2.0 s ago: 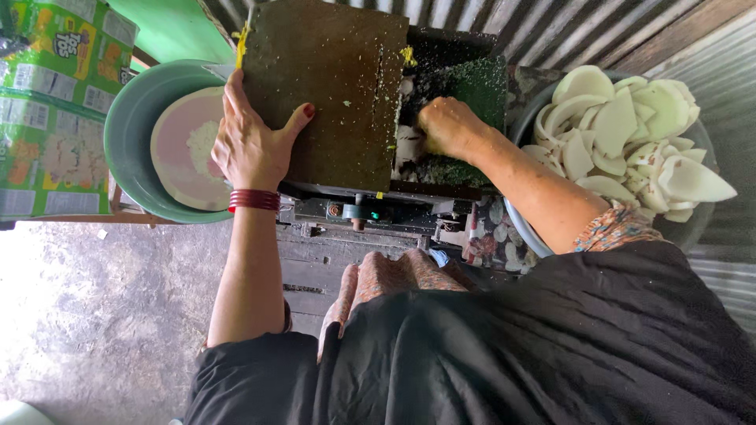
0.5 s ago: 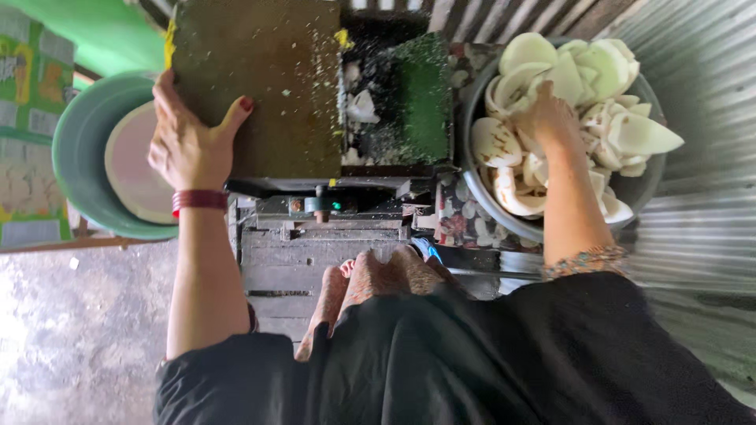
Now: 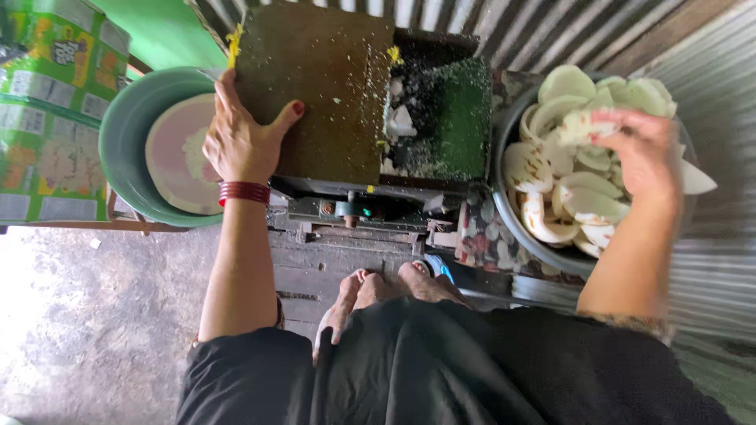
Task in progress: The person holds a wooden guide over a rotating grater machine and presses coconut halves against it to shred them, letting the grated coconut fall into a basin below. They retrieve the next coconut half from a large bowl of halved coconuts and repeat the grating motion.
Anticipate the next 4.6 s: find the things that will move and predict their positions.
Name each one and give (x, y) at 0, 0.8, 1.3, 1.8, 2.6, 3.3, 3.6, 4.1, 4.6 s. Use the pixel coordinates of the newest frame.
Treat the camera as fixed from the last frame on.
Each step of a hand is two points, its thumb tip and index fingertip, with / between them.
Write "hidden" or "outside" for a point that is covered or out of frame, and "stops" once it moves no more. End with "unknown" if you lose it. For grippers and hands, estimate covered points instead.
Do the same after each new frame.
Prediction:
brown-flecked coconut piece: (586, 128) (402, 128) (400, 147) (398, 145) (396, 144) (395, 143) (398, 141) (395, 146) (392, 140)
right hand: (590, 142)/(584, 119) (432, 132)/(427, 124) (428, 147)/(426, 143) (419, 151)/(415, 135) (419, 150)/(416, 135) (420, 141)/(407, 131) (424, 129)/(427, 130) (408, 143)/(416, 138) (405, 145)/(404, 143)

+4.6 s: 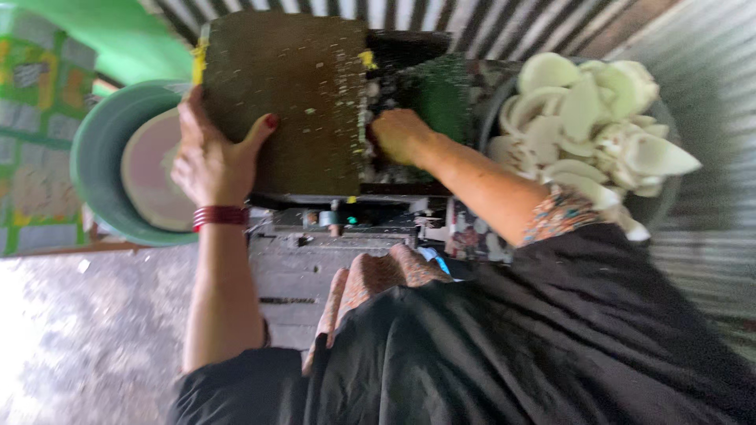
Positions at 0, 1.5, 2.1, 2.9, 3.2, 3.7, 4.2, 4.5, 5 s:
rounded coconut piece: (547, 72) (381, 117) (376, 115) (378, 120) (376, 124) (374, 128) (376, 131) (375, 132) (374, 137)
right hand: (387, 143)/(385, 141) (412, 122)/(409, 116) (396, 131)/(400, 130) (404, 123)/(403, 116) (400, 126)/(396, 122) (386, 136)/(384, 128) (406, 126)/(406, 131) (400, 131)/(400, 133) (387, 140)/(389, 138)

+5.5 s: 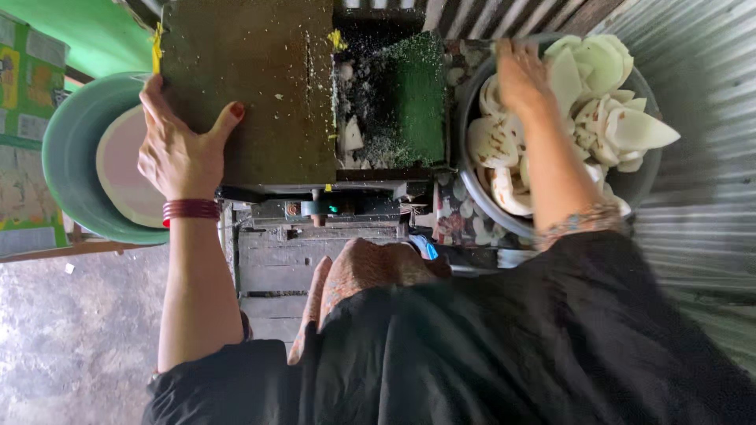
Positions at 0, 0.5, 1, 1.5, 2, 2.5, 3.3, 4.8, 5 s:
curved coconut slice: (506, 77) (423, 60) (351, 101) (349, 117) (361, 112) (358, 112) (353, 111) (352, 119) (352, 119)
right hand: (506, 70)/(500, 38) (457, 58)/(456, 40) (371, 118)/(366, 86) (364, 134)/(352, 100) (383, 106)/(377, 96) (375, 113)/(375, 94) (372, 109)/(376, 96) (367, 118)/(365, 111) (364, 121)/(366, 114)

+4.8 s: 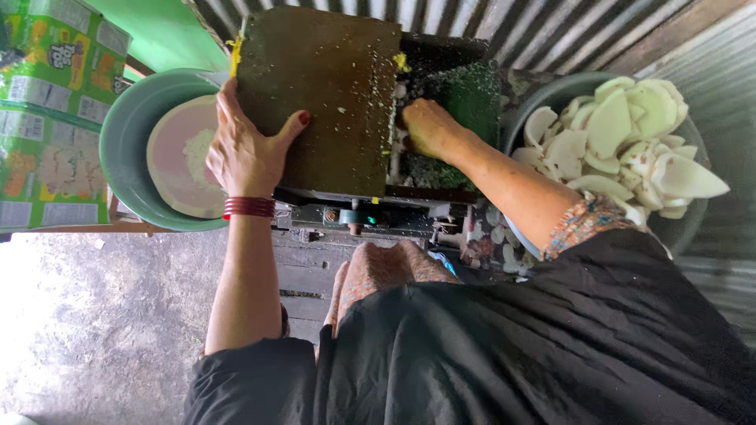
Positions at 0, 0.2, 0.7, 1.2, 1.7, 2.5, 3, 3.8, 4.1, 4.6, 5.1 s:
small oval coconut piece: (539, 124) (539, 124) (534, 130) (441, 122) (407, 128) (408, 131) (407, 132) (404, 134) (401, 137) (402, 136) (398, 142)
right hand: (411, 138)/(410, 130) (407, 140)/(411, 133) (541, 113)/(544, 106) (444, 138)/(438, 95) (444, 134)/(438, 133) (435, 145)/(426, 132) (437, 146)/(426, 133) (432, 140)/(427, 131) (427, 136)/(424, 134) (434, 124)/(432, 123) (419, 129)/(420, 128)

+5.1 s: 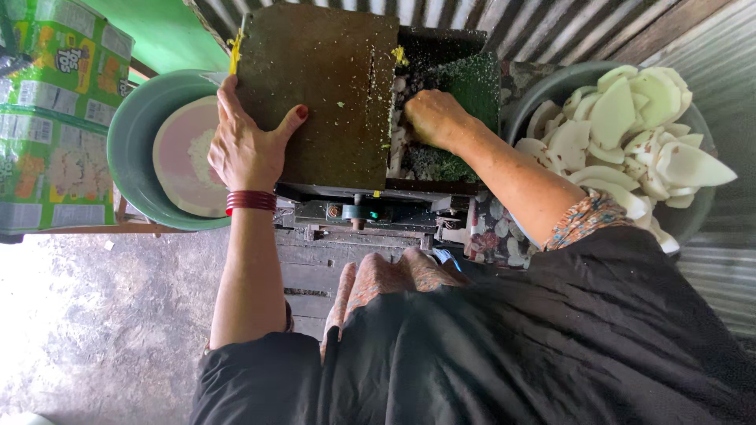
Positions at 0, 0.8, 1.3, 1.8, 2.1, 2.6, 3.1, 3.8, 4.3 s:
broad flat coconut piece: (569, 144) (566, 145) (642, 83) (414, 117) (411, 119) (411, 124) (410, 117) (404, 120) (429, 116)
right hand: (421, 123)/(421, 122) (571, 168)/(567, 120) (629, 98)/(640, 82) (429, 152)/(425, 116) (436, 134)/(413, 122) (421, 141)/(407, 109) (439, 129)/(441, 124) (420, 131)/(421, 121) (433, 121)/(427, 109)

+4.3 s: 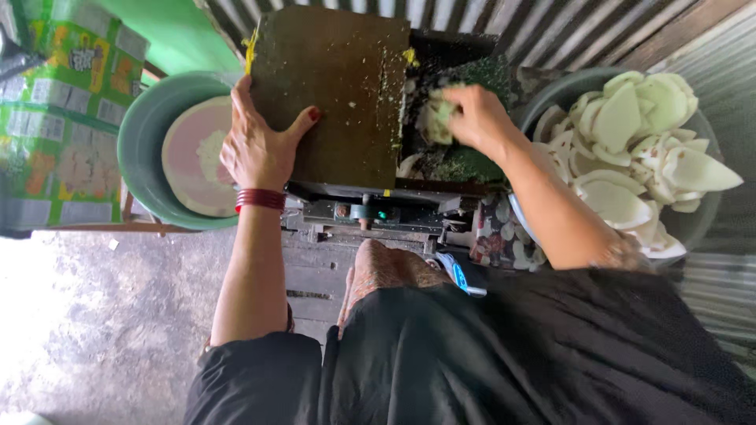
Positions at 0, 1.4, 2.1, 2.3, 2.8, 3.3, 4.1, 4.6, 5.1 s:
broad flat coconut piece: (437, 118) (413, 130) (410, 136) (410, 139) (411, 135) (410, 140) (410, 148) (405, 142) hidden
right hand: (441, 123)/(435, 111) (448, 142)/(442, 140) (429, 142)/(428, 137) (428, 143)/(420, 126) (434, 140)/(420, 129) (439, 142)/(435, 145) (424, 146)/(405, 140) (418, 138)/(412, 137) (563, 167)/(560, 156)

